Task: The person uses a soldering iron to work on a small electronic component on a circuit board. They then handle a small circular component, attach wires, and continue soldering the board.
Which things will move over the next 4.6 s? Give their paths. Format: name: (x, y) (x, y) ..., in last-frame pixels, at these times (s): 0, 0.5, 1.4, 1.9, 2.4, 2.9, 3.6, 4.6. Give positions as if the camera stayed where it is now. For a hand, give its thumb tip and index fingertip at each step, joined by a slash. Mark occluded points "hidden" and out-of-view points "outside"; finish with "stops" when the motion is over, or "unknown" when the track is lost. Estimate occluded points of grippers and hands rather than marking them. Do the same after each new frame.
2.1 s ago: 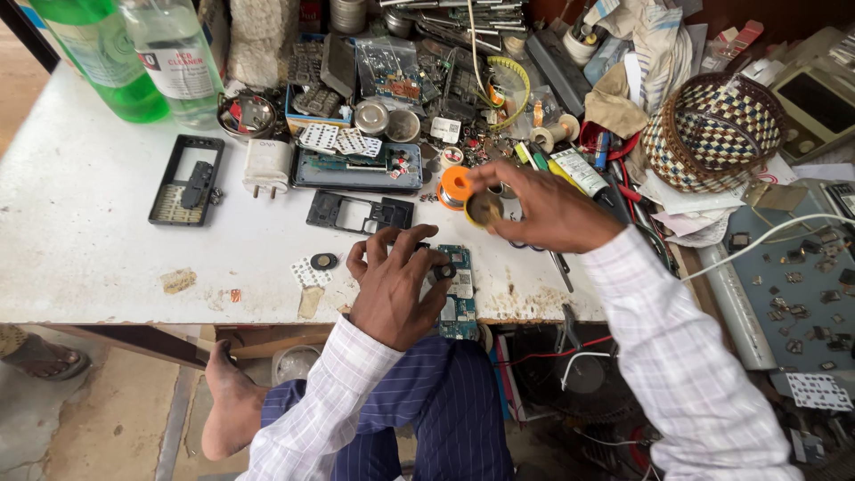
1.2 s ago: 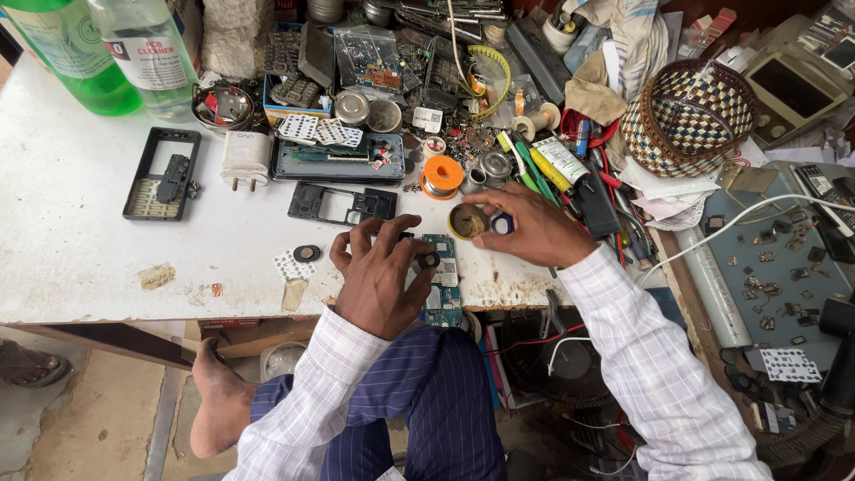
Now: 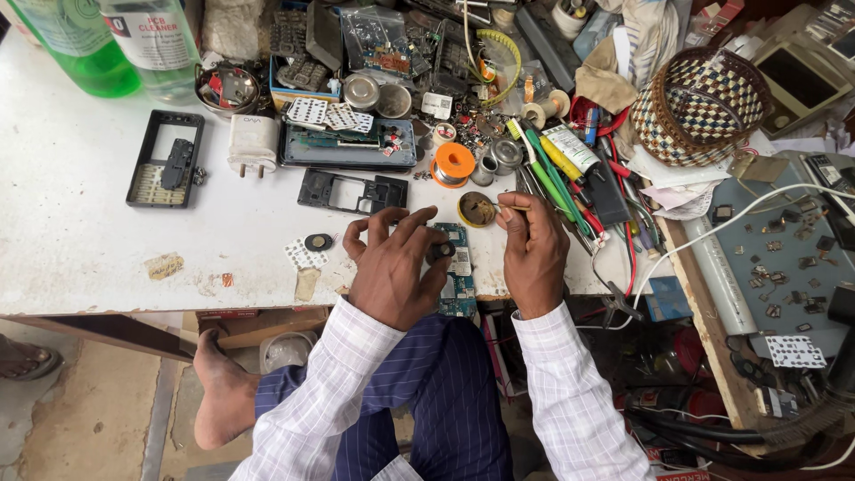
thin wooden stick: (505, 206) (500, 208) (501, 205) (504, 203) (501, 259) (494, 267) (490, 275) (521, 238)
right hand: (508, 207)/(504, 199) (496, 209)/(493, 199) (499, 206)/(496, 197) (503, 204)/(499, 199) (502, 261)/(506, 250) (491, 268)/(492, 258) (488, 276)/(491, 271) (541, 257)/(543, 241)

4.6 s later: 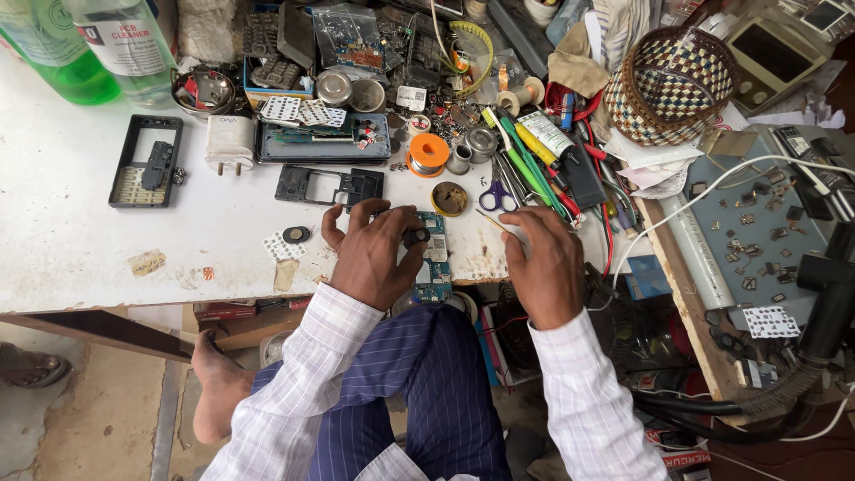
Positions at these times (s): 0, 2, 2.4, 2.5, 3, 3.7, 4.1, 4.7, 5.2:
yellow soldering iron: hidden outside outside outside (612, 253) (551, 212) (555, 209) (548, 209) (548, 208)
small round black speaker: (418, 235) hidden hidden hidden (420, 221) (425, 212) stops
right hand: (508, 236)/(510, 221) outside outside outside (585, 254)/(621, 244) (523, 218)/(544, 200) (522, 215)/(543, 197) stops

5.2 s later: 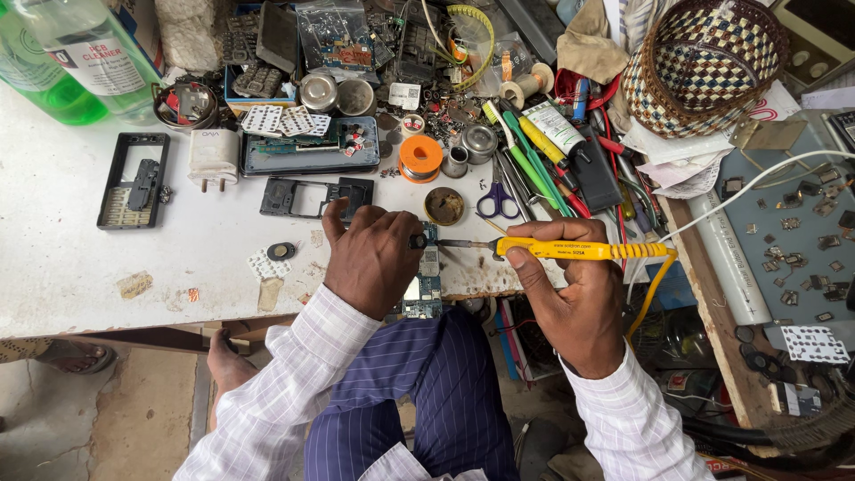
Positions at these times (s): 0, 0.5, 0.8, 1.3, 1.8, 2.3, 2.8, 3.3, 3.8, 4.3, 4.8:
yellow soldering iron: (553, 249) (548, 250) (551, 248) (551, 248) (549, 249) (589, 247) (585, 245) (559, 239) stops
right hand: (516, 256)/(539, 234) (512, 258)/(536, 233) (515, 256)/(538, 233) (516, 257)/(540, 233) (516, 257)/(538, 234) (552, 252)/(582, 232) (552, 250)/(579, 228) (525, 247)/(547, 227) (515, 249)/(536, 224) (513, 251)/(535, 228) (521, 248)/(542, 227)

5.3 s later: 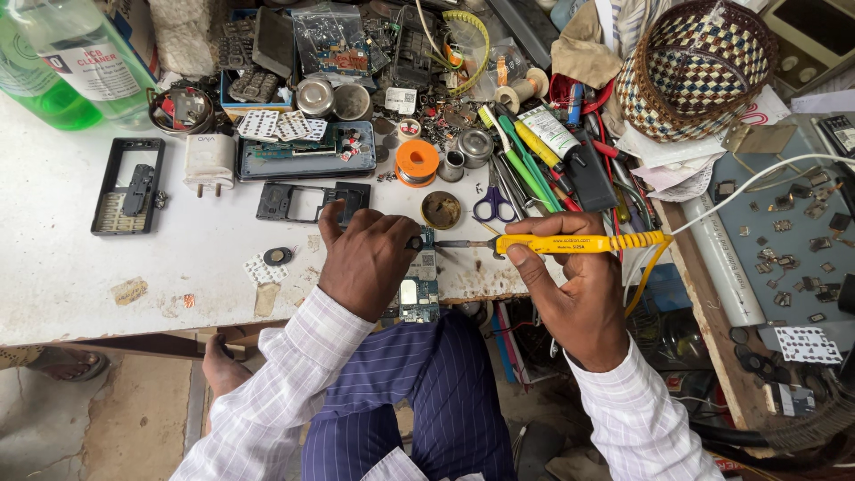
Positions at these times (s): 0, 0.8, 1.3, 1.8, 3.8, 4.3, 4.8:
yellow soldering iron: (550, 243) (571, 249) (831, 452) outside outside hidden hidden
small round black speaker: (415, 243) (415, 241) (409, 252) (404, 269) hidden hidden (428, 278)
left hand: (412, 250)/(413, 238) (411, 249)/(413, 235) (405, 262)/(408, 243) (394, 282)/(400, 260) unknown
right hand: (517, 253)/(538, 228) (535, 253)/(562, 233) (822, 448)/(854, 440) outside outside outside (754, 460)/(798, 452)

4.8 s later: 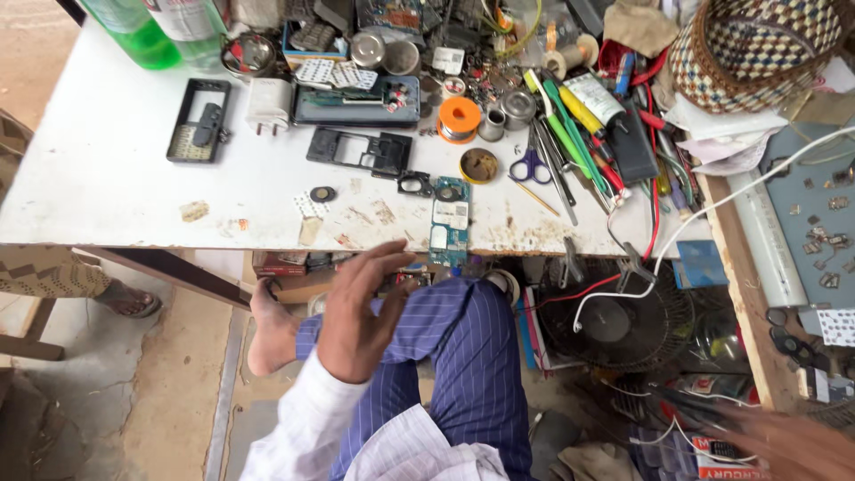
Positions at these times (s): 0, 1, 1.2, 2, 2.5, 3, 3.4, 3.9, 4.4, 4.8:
blue-green phone circuit board: (450, 220) (450, 261) (452, 280) (423, 354) stops
small round black speaker: (448, 194) (436, 232) (439, 253) (405, 337) (403, 334) (404, 334) (404, 336) stops
left hand: (409, 287)/(405, 257) (416, 278)/(407, 254) (437, 285)/(421, 254) (421, 361)/(403, 306) (422, 358)/(403, 310) (420, 357)/(404, 306) (421, 358)/(406, 308) (410, 346)/(408, 309) stops
right hand: (761, 416)/(810, 413) (462, 309)/(468, 288) (468, 332)/(475, 310) (422, 354)/(419, 325) (428, 342)/(415, 329) (421, 344)/(426, 328) (423, 346)/(420, 335) (421, 348)/(424, 330) (417, 345)/(416, 335) (422, 345)/(421, 338)

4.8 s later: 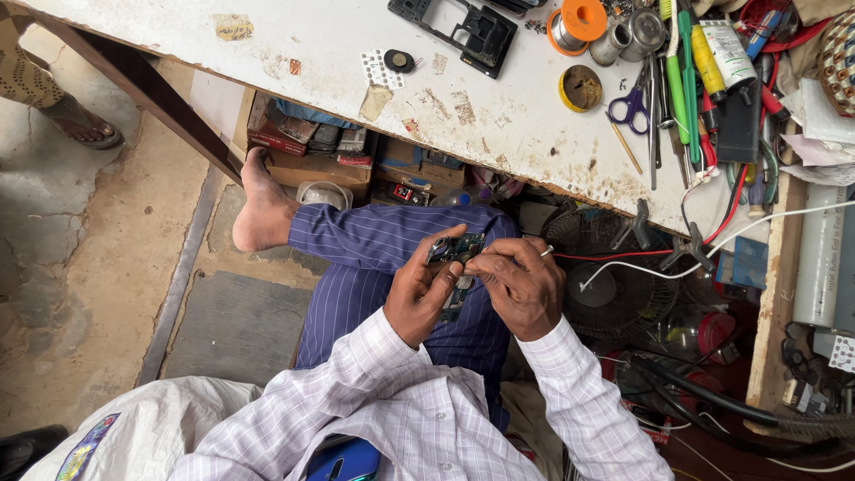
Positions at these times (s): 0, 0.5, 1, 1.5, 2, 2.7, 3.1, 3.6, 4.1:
blue-green phone circuit board: (460, 275) (461, 276) (464, 279) (467, 280) (464, 279) (465, 281) (456, 274) (443, 267) (438, 269)
left hand: (458, 268)/(462, 231) (460, 267)/(464, 229) (462, 272)/(467, 235) (464, 271)/(469, 234) (461, 269)/(466, 232) (464, 272)/(468, 233) (450, 262)/(451, 224) (437, 257)/(438, 216) (428, 266)/(422, 212)
right hand: (470, 265)/(474, 259) (472, 264)/(473, 254) (476, 268)/(480, 262) (480, 271)/(480, 264) (468, 274)/(489, 264) (475, 270)/(483, 261) (475, 260)/(463, 257) (457, 260)/(455, 253) (459, 240)/(460, 218)

